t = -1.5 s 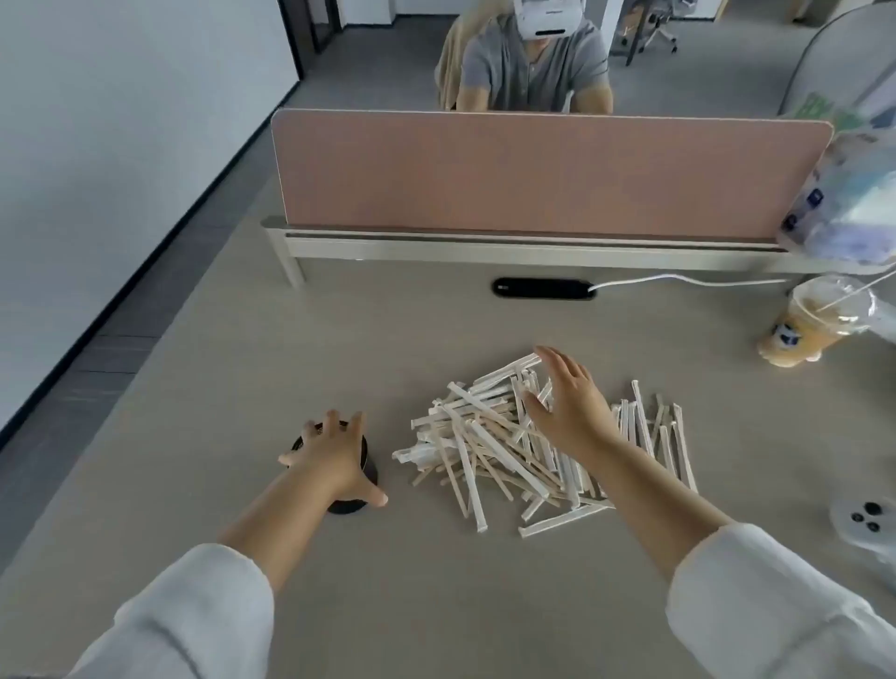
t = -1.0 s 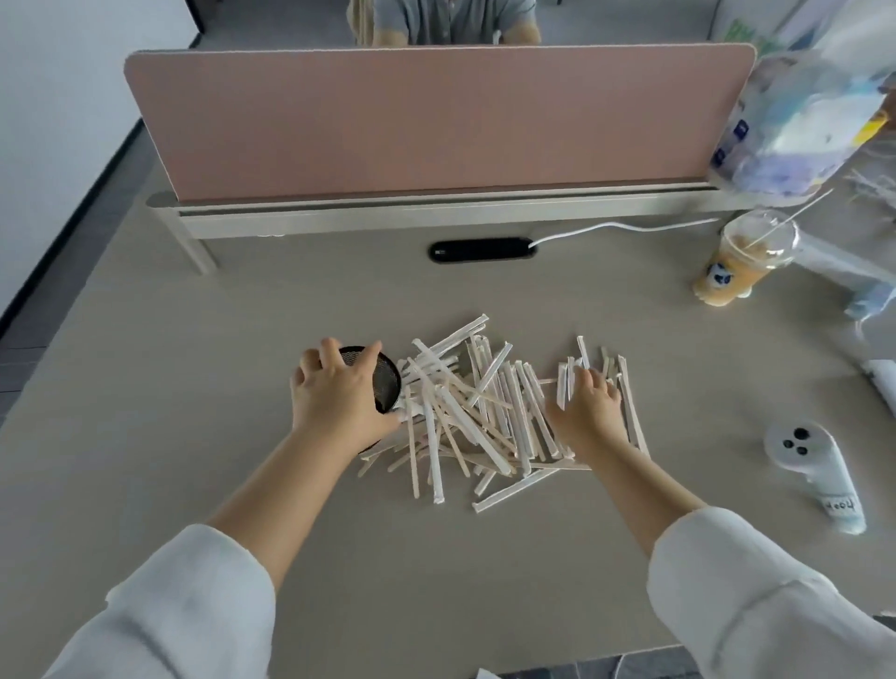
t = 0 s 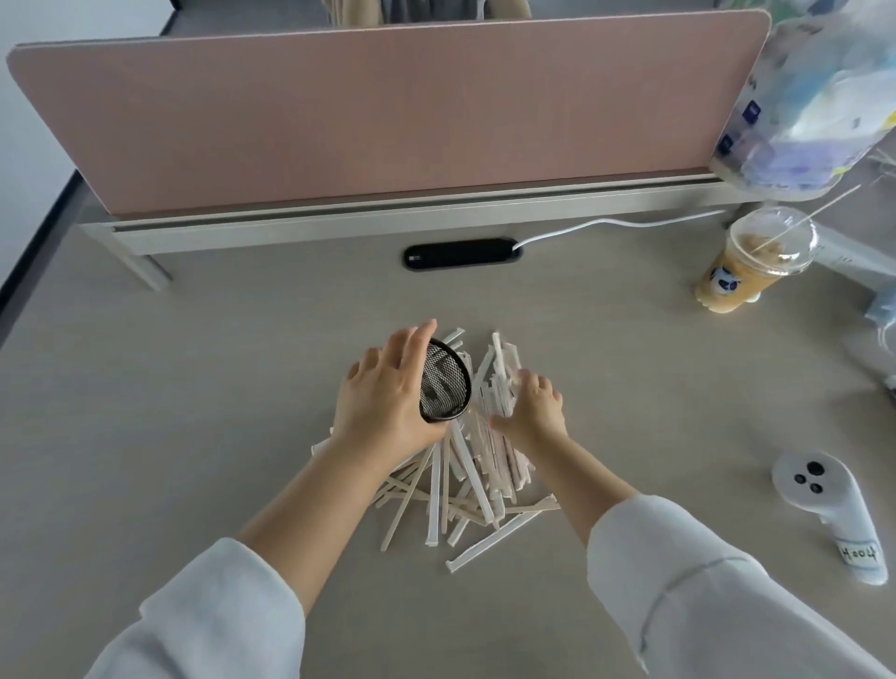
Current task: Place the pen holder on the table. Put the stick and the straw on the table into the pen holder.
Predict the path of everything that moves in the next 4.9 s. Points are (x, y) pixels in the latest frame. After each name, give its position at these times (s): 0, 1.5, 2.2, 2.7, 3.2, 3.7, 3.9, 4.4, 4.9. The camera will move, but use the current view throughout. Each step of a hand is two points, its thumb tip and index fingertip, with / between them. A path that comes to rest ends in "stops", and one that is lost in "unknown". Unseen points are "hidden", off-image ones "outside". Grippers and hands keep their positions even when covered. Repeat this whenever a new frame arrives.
black mesh pen holder: (424, 382) (439, 408) (433, 387) (428, 387) (418, 392) (416, 419) (424, 452) (408, 482) (412, 465)
bunch of wooden sticks and wrapped straws: (504, 399) (599, 281) (479, 356) (468, 376) (453, 398) (462, 437) (469, 474) (449, 509) (454, 490)
bunch of wooden sticks and wrapped straws: hidden hidden hidden hidden hidden (497, 515) (497, 515) (530, 548) (553, 511)
left hand: (446, 424)/(427, 323) (472, 445)/(432, 327) (486, 421)/(419, 323) (472, 417)/(407, 330) (451, 432)/(414, 339) (454, 457)/(418, 364) (459, 489)/(430, 394) (441, 518)/(417, 421) (447, 500)/(419, 407)
right hand: (494, 413)/(522, 373) (590, 235)/(591, 270) (451, 342)/(445, 334) (489, 339)/(477, 313) (490, 331)/(492, 306) (514, 495)/(532, 523) (494, 566)/(522, 586) (523, 559)/(536, 561) (557, 500)/(554, 478)

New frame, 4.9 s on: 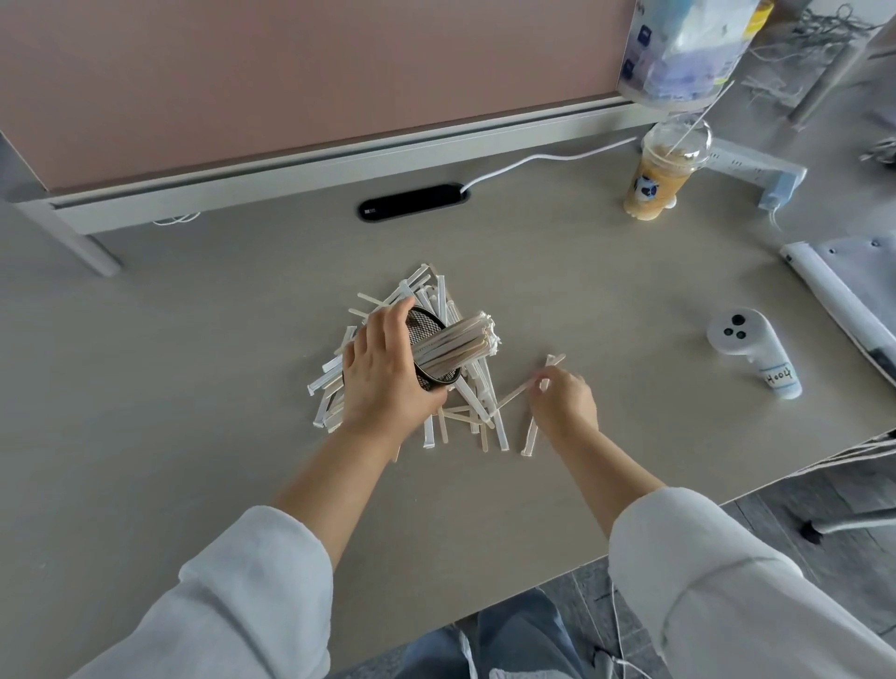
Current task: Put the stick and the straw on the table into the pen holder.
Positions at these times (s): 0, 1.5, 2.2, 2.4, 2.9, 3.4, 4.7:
black mesh pen holder: (413, 351) (388, 335) (425, 324) (418, 321) (404, 324) (394, 329) (401, 340)
bunch of wooden sticks and wrapped straws: (456, 346) (430, 327) (465, 320) (461, 319) (446, 324) (436, 329) hidden
bunch of wooden sticks and wrapped straws: (538, 399) (491, 356) (528, 326) (537, 316) (521, 323) (496, 338) (432, 327)
left hand: (447, 385)/(409, 301) (426, 366)/(383, 285) (452, 364)/(428, 273) (441, 362)/(422, 270) (436, 361)/(401, 275) (428, 368)/(394, 278) (443, 372)/(380, 287)
right hand: (540, 383)/(534, 371) (515, 372)/(524, 361) (518, 340)/(542, 366) (528, 334)/(556, 356) (518, 352)/(538, 363) (520, 369)/(516, 373) (455, 306)/(418, 295)

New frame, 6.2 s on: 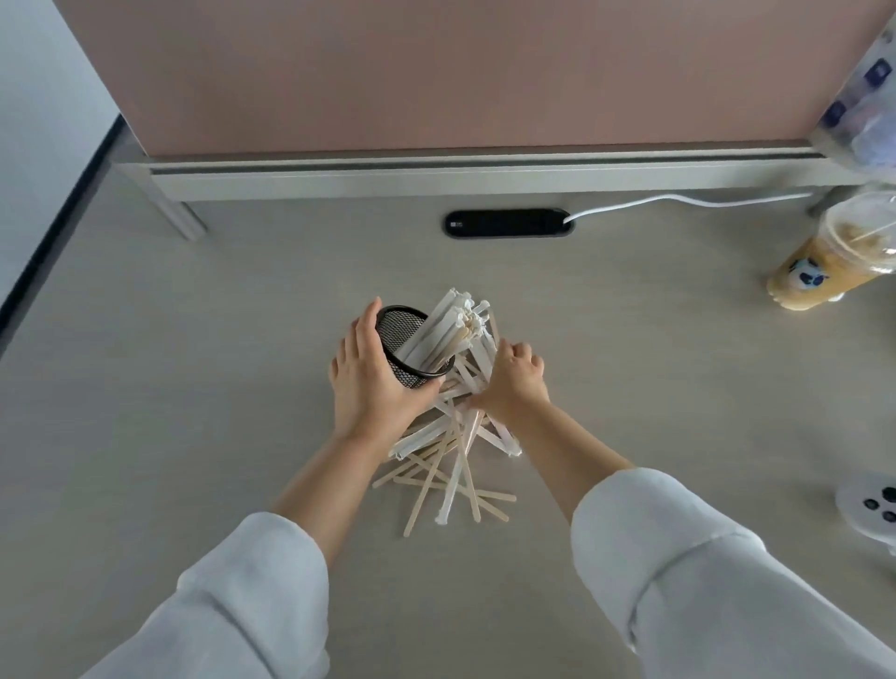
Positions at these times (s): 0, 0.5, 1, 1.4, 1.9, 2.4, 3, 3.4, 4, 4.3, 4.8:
black mesh pen holder: (400, 351) (394, 351) (402, 353) (395, 356) (405, 371) (441, 378) (434, 356) (419, 343) (403, 355) (406, 380) (405, 424)
bunch of wooden sticks and wrapped straws: (486, 367) (486, 356) (507, 334) (540, 305) (613, 271) (573, 229) (476, 301) (470, 319) (449, 350) hidden hidden
left hand: (442, 377)/(377, 299) (438, 376)/(370, 300) (443, 379)/(378, 301) (445, 383)/(376, 303) (441, 401)/(398, 308) (485, 412)/(434, 307) (479, 388)/(407, 299) (461, 376)/(395, 289) (443, 387)/(391, 301) (443, 416)/(389, 327) (449, 463)/(389, 367)
right hand: (464, 401)/(501, 347) (505, 383)/(500, 368) (531, 367)/(523, 348) (517, 319)/(549, 340) (602, 269)/(602, 279) (543, 214)/(548, 226) (474, 252)/(441, 276) (461, 297)/(516, 217) (505, 305)/(508, 276) (511, 478)/(537, 467) (538, 502)/(528, 494)

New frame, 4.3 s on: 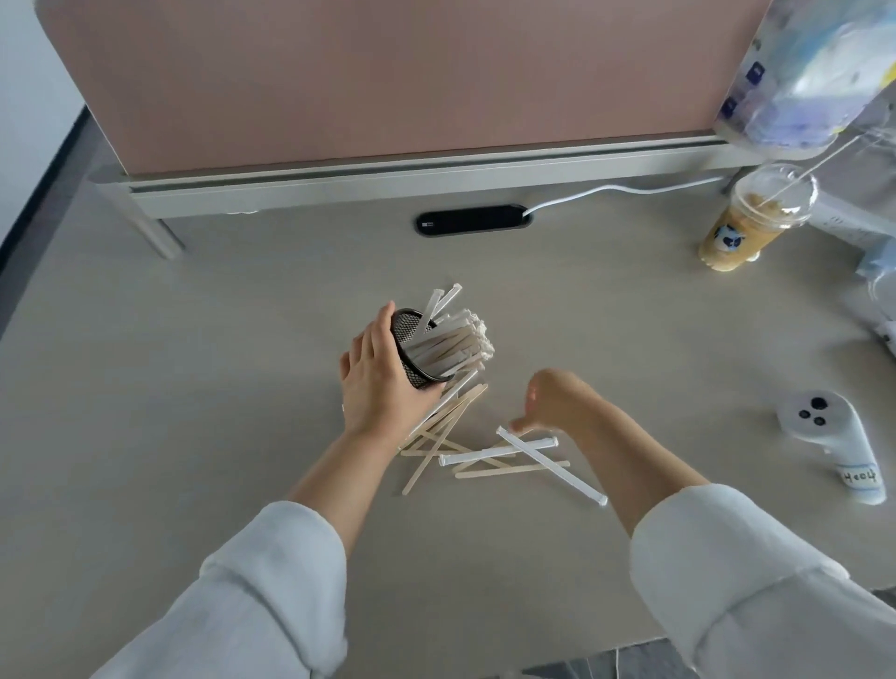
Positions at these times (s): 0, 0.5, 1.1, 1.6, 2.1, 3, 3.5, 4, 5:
black mesh pen holder: (407, 351) (412, 389) (365, 395) (358, 387) (353, 391) (364, 376) (385, 361) (348, 343) (315, 329)
bunch of wooden sticks and wrapped straws: (507, 452) (503, 454) (480, 434) (476, 410) (480, 428) (529, 366) (433, 329) (381, 316) hidden
left hand: (443, 382)/(388, 304) (454, 420)/(392, 338) (410, 426)/(343, 346) (398, 417)/(336, 337) (393, 420)/(330, 341) (405, 403)/(341, 327) (433, 389)/(361, 310) (388, 361)/(318, 300) (363, 335)/(271, 296)
right hand: (509, 436)/(530, 425) (536, 452)/(525, 448) (512, 454)/(503, 434) (464, 418)/(487, 411) (482, 430)/(485, 411) (508, 332)/(513, 367) (399, 313)/(404, 310) (447, 274)/(448, 248) (434, 324)/(413, 323)

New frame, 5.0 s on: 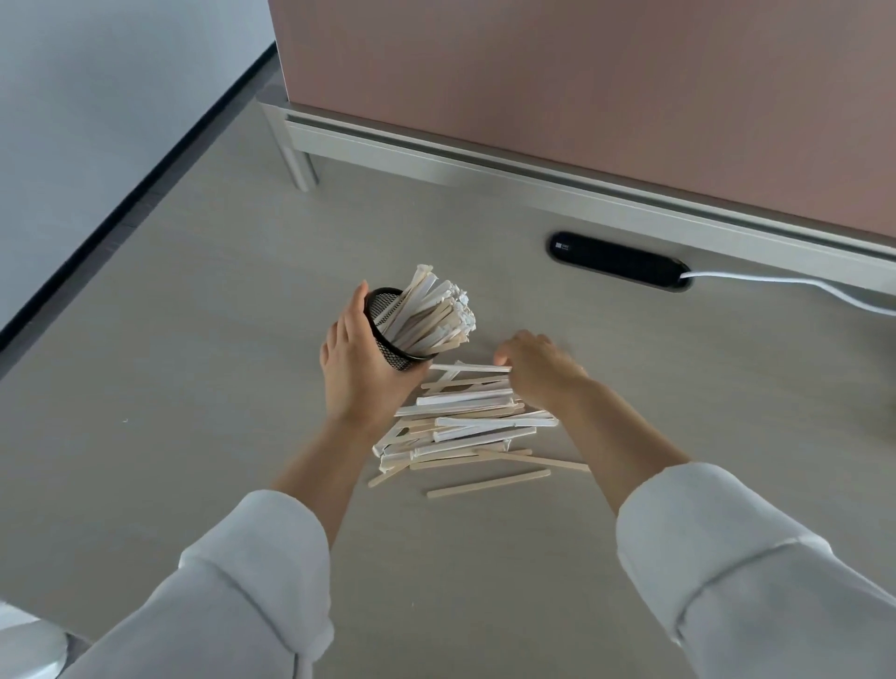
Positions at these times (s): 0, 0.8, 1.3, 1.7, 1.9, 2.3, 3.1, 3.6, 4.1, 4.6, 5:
black mesh pen holder: (391, 333) (389, 340) (390, 341) (388, 345) (407, 352) (437, 365) (471, 375) (486, 372) (469, 367) (435, 363) (386, 364)
bunch of wooden sticks and wrapped straws: (466, 417) (490, 409) (523, 401) (579, 329) (660, 364) (634, 410) (629, 360) (523, 367) (509, 365) hidden hidden
small bunch of wooden sticks and a wrapped straw: hidden hidden hidden (509, 500) (509, 500) (509, 500) (509, 500) (509, 500) (509, 500) (509, 500) (444, 522)
left hand: (436, 357)/(362, 282) (429, 367)/(363, 288) (432, 372)/(367, 286) (435, 374)/(367, 291) (449, 384)/(387, 299) (476, 404)/(425, 310) (503, 421)/(474, 318) (510, 414)/(481, 310) (500, 407)/(466, 307) (466, 402)/(421, 308) (423, 401)/(367, 306)
right hand: (518, 368)/(497, 354) (486, 415)/(485, 400) (511, 401)/(507, 385) (570, 345)/(577, 348) (624, 345)/(625, 366) (613, 380)/(629, 382) (661, 305)/(650, 327) (555, 319)/(574, 291) (560, 326)/(557, 299) (565, 456)/(564, 447) (515, 468)/(486, 444)

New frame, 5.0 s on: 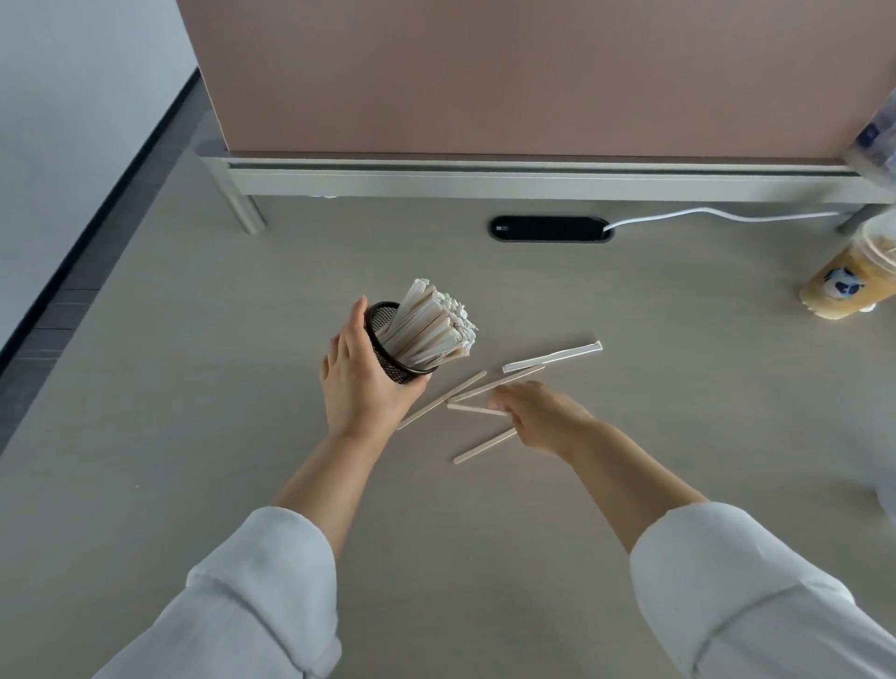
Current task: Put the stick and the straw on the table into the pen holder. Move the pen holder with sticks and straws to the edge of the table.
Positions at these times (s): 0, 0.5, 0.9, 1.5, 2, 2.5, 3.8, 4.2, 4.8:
black mesh pen holder: (391, 347) (377, 352) (385, 344) (378, 336) (350, 344) (400, 334) (480, 329) (439, 320) (287, 276)
small bunch of wooden sticks and a wrapped straw: (497, 413) (482, 444) (481, 400) (474, 380) (418, 379) (526, 327) hidden hidden hidden
left hand: (431, 372)/(361, 300) (416, 376)/(348, 305) (425, 366)/(355, 296) (419, 358)/(347, 290) (392, 364)/(316, 301) (440, 356)/(369, 290) (521, 353)/(445, 284) (473, 324)/(397, 281) (261, 283)/(271, 249)
right hand: (522, 414)/(490, 404) (505, 431)/(502, 425) (521, 404)/(503, 399) (487, 395)/(492, 391) (439, 410)/(441, 398) (518, 360)/(524, 346) (523, 215)/(532, 177) (482, 322)/(461, 276) (286, 290)/(309, 263)

